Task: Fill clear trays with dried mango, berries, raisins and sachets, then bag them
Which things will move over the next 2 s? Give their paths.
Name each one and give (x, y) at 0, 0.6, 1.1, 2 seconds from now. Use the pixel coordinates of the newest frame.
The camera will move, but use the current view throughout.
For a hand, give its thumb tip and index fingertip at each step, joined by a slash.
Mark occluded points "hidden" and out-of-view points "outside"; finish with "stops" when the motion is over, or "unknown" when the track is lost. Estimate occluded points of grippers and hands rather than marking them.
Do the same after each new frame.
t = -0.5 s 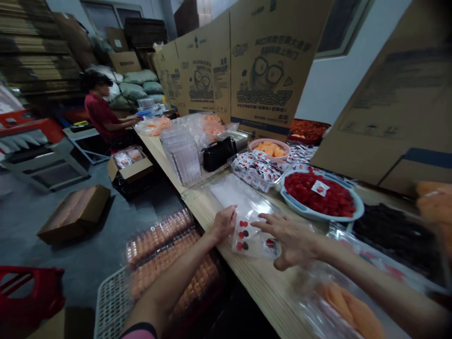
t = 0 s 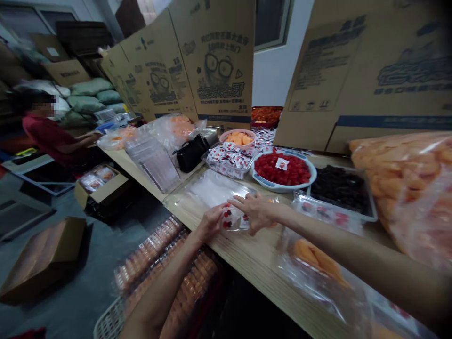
clear tray with dried fruit and sachet: (244, 216) (245, 216) (244, 212) (233, 213)
left hand: (224, 215)/(230, 210) (212, 216)/(214, 221) (213, 216)/(217, 219) (224, 213)/(230, 210)
right hand: (251, 237)/(227, 203) (243, 234)/(228, 200) (240, 231)/(230, 198) (231, 233)/(225, 195)

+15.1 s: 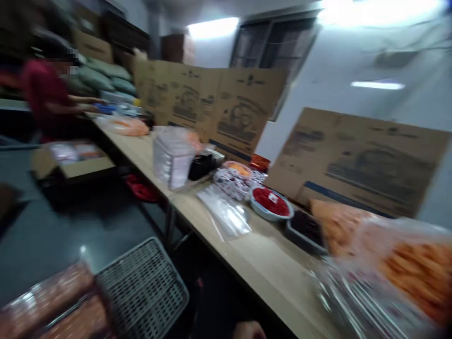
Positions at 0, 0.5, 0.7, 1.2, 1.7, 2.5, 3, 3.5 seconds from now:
white lattice plastic crate: hidden hidden hidden (105, 294) (144, 288) (143, 281) (148, 278) (153, 287)
red crate of bagged fruit trays: (56, 311) (56, 311) (56, 311) (56, 311) (56, 311) outside outside outside
left hand: outside (251, 337)/(248, 327) outside/(142, 338) (48, 338)/(83, 296) outside/(122, 324) outside outside outside

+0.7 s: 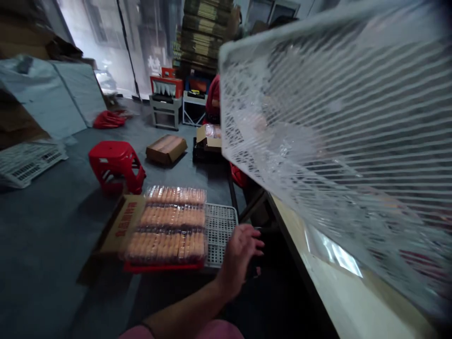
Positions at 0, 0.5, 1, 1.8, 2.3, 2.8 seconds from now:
white lattice plastic crate: hidden (234, 202) (233, 225) (232, 222) (233, 225) (232, 233)
left hand: (253, 237)/(254, 229) (215, 200)/(223, 198) (218, 238)/(218, 230) (178, 258)/(178, 259) (164, 256)/(165, 257) (175, 260)/(172, 258)

